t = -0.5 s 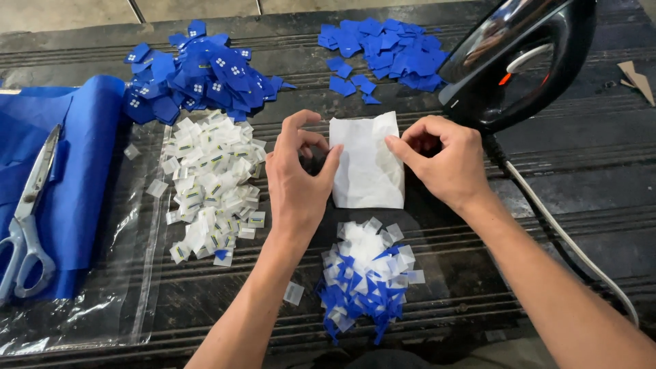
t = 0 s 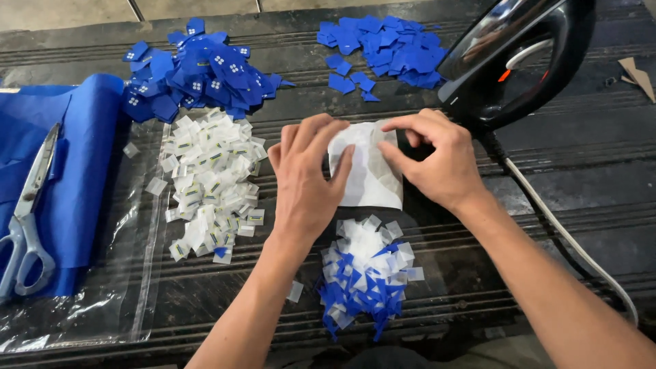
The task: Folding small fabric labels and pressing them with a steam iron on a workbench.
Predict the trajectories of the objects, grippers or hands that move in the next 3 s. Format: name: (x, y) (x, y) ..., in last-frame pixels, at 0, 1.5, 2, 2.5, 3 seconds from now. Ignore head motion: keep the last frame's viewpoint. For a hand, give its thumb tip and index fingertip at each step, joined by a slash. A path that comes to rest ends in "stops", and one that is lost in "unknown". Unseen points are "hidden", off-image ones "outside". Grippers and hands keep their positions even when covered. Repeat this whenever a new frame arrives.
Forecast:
black steam iron: (516, 59) (516, 59) (503, 33) (452, 104) (474, 139)
left hand: (351, 149)/(349, 127) (343, 161)/(345, 148) stops
right hand: (378, 144)/(386, 131) (525, 104)/(561, 115) (536, 44)/(538, 49) (449, 22)/(466, 86) (449, 78)/(499, 117)

